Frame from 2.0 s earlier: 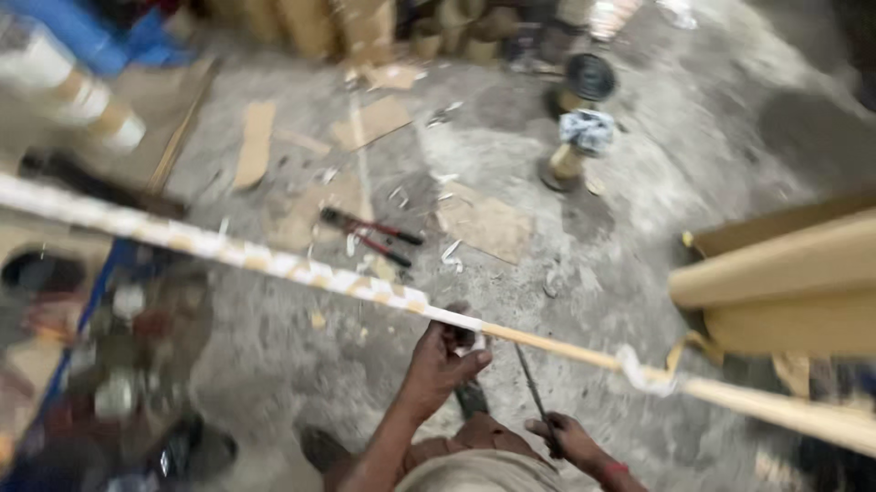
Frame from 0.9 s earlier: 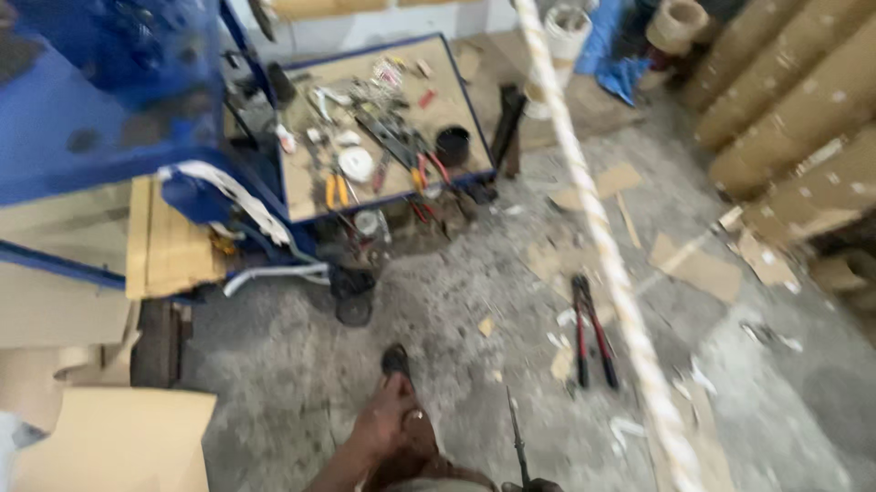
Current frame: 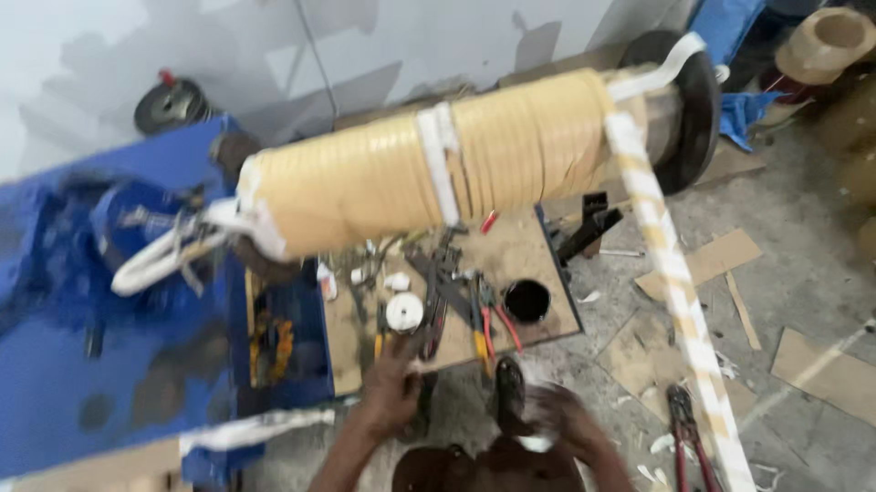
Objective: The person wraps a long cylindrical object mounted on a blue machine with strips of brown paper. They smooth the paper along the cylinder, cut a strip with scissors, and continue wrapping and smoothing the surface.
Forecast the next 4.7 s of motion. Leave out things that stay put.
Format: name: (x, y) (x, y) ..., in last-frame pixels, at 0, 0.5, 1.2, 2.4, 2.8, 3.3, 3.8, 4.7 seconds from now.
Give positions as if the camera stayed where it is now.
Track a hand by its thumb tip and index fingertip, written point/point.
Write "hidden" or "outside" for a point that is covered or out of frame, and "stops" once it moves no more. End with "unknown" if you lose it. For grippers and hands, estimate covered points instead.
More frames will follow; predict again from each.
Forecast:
paper-wrapped cylindrical coil: (431, 164) (434, 182) (445, 176) (440, 177) (439, 175) (435, 170) (433, 175) (426, 184)
small white tape roll: (407, 404) (369, 281) (369, 281) (369, 281) (369, 281) (369, 281) (369, 281) hidden
left hand: (408, 374)/(424, 329) (398, 164)/(374, 144) (394, 156)/(370, 136) (379, 155)/(362, 134) (382, 152)/(360, 135) (356, 180)/(344, 157) (403, 152)/(373, 140) (408, 150)/(378, 124)
right hand: (540, 405)/(523, 395) (516, 354)/(541, 314) (556, 294)/(545, 286) (587, 208)/(579, 212) (630, 206)/(625, 215) (528, 351)/(547, 309) (518, 315)/(521, 313) (600, 90)/(609, 98)

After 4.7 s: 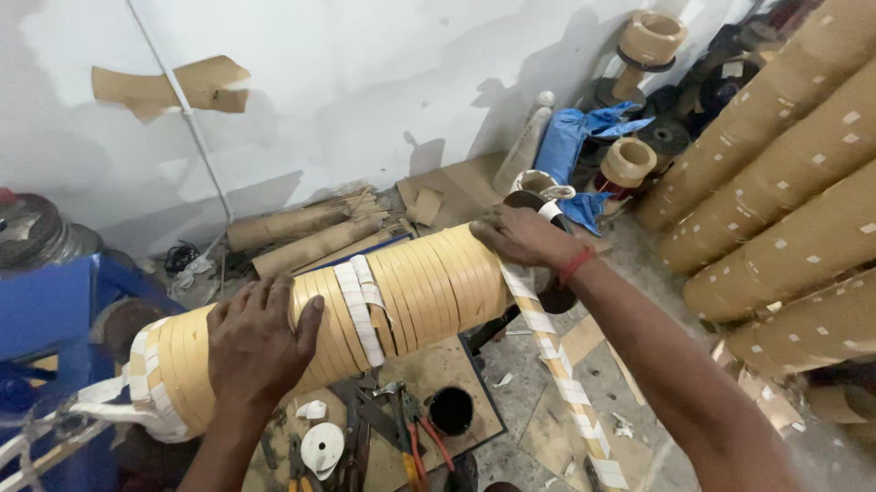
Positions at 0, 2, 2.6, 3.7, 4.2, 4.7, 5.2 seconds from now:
paper-wrapped cylindrical coil: (335, 321) (334, 313) (337, 320) (345, 309) (358, 312) (328, 303) (347, 308)
brown paper strip wrapped with white tape: (561, 376) (496, 399) (485, 384) (499, 362) (470, 388) (518, 362) (497, 360)
left hand: (317, 302)/(286, 277) (480, 294)/(457, 222) (491, 293)/(450, 222) (477, 246)/(481, 218) (485, 275)/(501, 243) (475, 219)/(476, 204) (487, 225)/(492, 207)
right hand: (478, 231)/(487, 232) outside outside/(543, 488) (540, 416)/(516, 403) outside/(523, 491) (583, 464)/(551, 448) (573, 479)/(540, 468)

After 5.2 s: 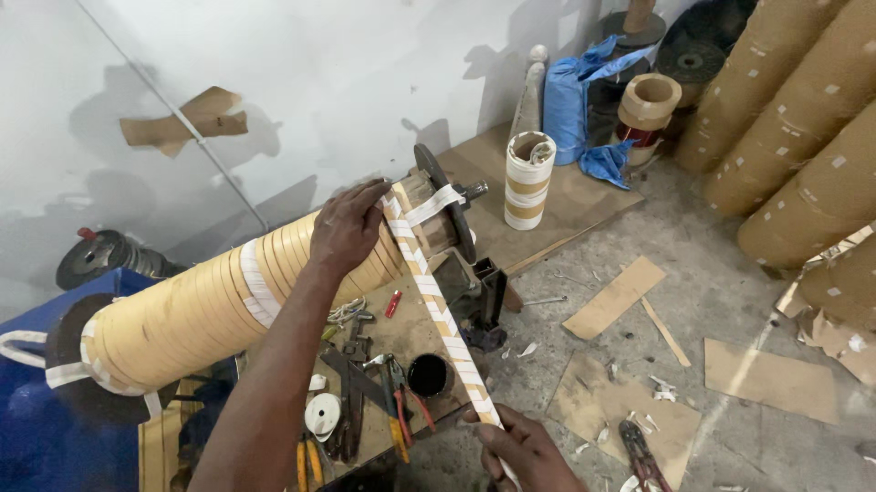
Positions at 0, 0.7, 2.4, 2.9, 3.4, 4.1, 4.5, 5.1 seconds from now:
brown paper strip wrapped with white tape: (446, 325) (485, 325) outside stops
left hand: (381, 201)/(387, 183) (453, 270)/(450, 271) unknown
right hand: (485, 428)/(467, 420) (375, 68)/(367, 68) outside unknown

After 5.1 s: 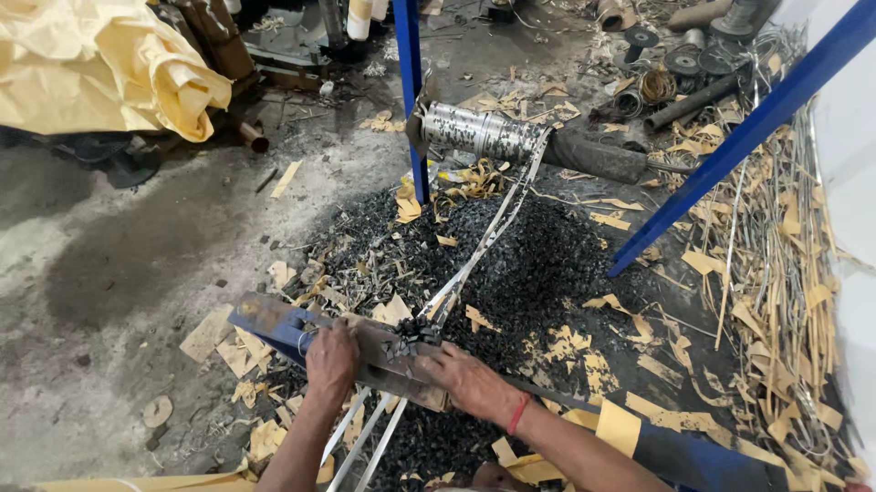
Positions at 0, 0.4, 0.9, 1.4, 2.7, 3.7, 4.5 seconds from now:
left hand: (351, 331)/(345, 329) (346, 322)/(335, 337) (344, 332)/(343, 336) (383, 409)/(378, 405) unknown
right hand: (445, 386)/(418, 359) (442, 381)/(418, 362) (447, 381)/(424, 348) (453, 374)/(454, 332) unknown

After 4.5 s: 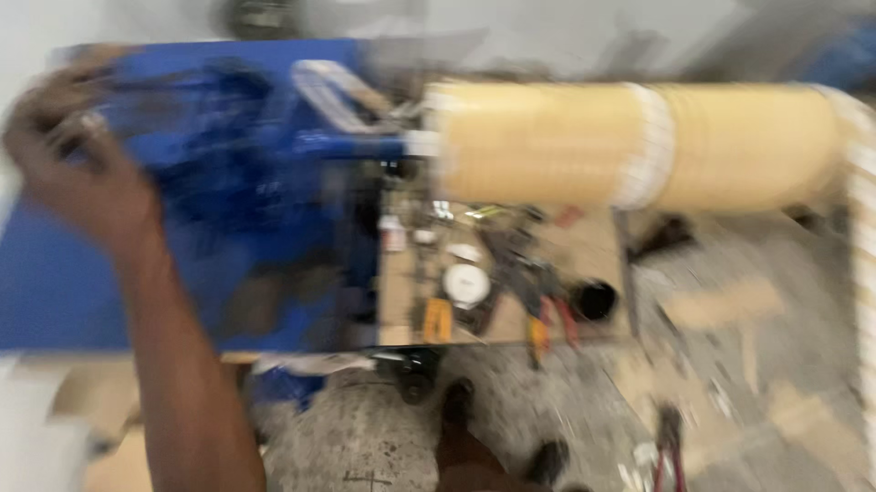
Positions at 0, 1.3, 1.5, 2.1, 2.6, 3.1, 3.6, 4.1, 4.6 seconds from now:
paper-wrapped cylindrical coil: (637, 146) (571, 137) (572, 139) (581, 138) (577, 134) (546, 131) (540, 125) (522, 205) (609, 236)
brown paper strip wrapped with white tape: (862, 260) hidden hidden (653, 300) (684, 293) (819, 274) (772, 276) (840, 207) (840, 207)
left hand: (99, 127)/(51, 107) (752, 153)/(786, 118) (755, 151)/(794, 115) (746, 171)/(789, 129) (755, 158)/(791, 116) (748, 102)/(756, 73) (738, 103)/(739, 74) (726, 122)/(723, 140) (740, 161)/(755, 195)

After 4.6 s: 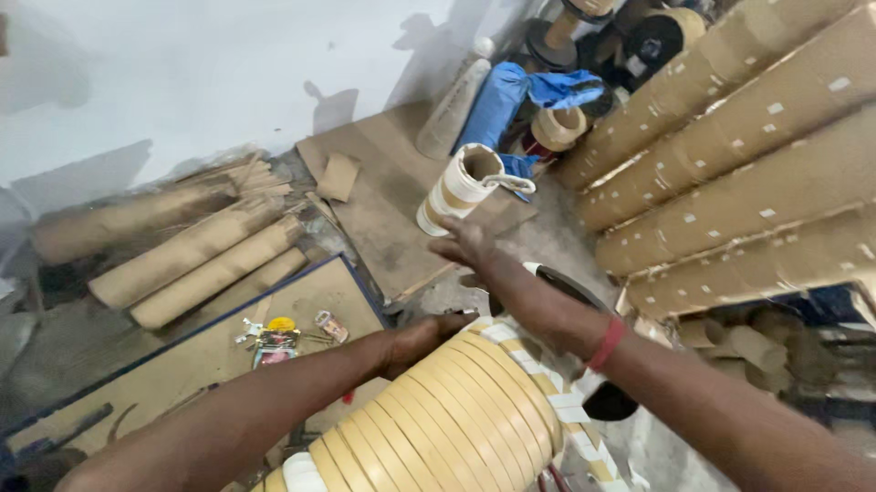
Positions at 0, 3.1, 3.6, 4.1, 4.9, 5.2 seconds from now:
paper-wrapped cylindrical coil: (397, 437) outside outside outside outside outside
brown paper strip wrapped with white tape: (589, 444) hidden (493, 406) (503, 416) (567, 477) outside
left hand: (476, 321)/(502, 343) (490, 403)/(488, 359) (484, 391)/(487, 347) (479, 371)/(475, 326) (477, 350)/(463, 309) (466, 322)/(457, 306)

